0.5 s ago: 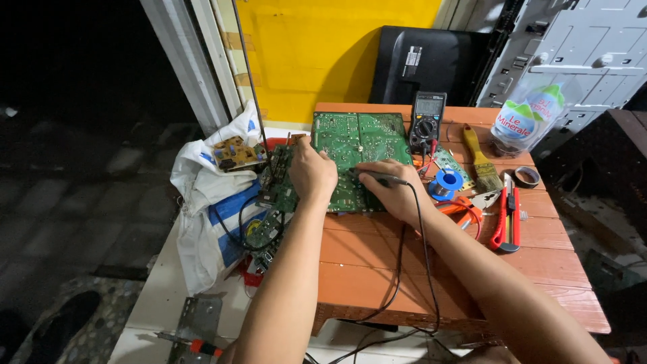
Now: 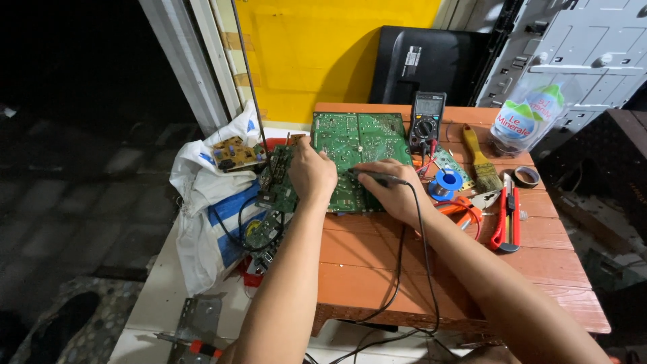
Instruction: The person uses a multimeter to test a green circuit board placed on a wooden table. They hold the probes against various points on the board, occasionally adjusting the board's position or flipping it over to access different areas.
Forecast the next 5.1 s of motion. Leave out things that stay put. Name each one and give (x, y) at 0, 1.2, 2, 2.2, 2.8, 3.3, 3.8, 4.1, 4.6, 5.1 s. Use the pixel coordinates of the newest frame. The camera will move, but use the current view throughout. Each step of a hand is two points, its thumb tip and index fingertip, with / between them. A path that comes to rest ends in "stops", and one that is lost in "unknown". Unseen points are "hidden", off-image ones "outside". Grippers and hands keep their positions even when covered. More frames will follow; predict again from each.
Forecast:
black multimeter probe: (380, 176) (381, 175) (379, 176) (379, 174) (379, 176) (380, 177) (386, 175) (400, 163) (386, 173) (384, 173)
left hand: (320, 155)/(309, 142) (320, 154)/(309, 141) (320, 154)/(309, 142) (321, 155)/(310, 142) (320, 154)/(309, 142) (320, 154)/(310, 141) (332, 149)/(312, 141) (350, 167)/(319, 140) (330, 151)/(317, 140) (325, 160)/(314, 138)
right hand: (359, 178)/(354, 166) (359, 178)/(354, 166) (359, 179)/(355, 167) (359, 177)/(354, 165) (358, 179)/(353, 168) (360, 178)/(354, 166) (363, 173)/(357, 163) (374, 159)/(370, 151) (364, 174)/(358, 160) (363, 175)/(358, 163)

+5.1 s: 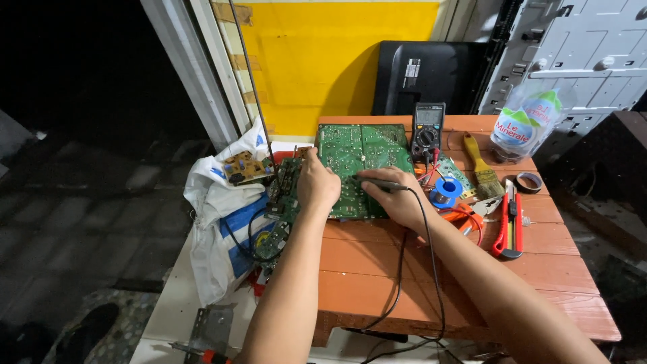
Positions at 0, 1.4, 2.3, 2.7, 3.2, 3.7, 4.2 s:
black multimeter probe: (382, 183) (408, 181) (407, 173) stops
left hand: (326, 172)/(315, 152) (325, 161)/(309, 148) (365, 149)/(333, 133) (367, 153)/(337, 135) (363, 158)/(364, 157) stops
right hand: (361, 186)/(356, 174) (384, 172)/(383, 161) (384, 163)/(382, 159) (384, 172)/(381, 158) stops

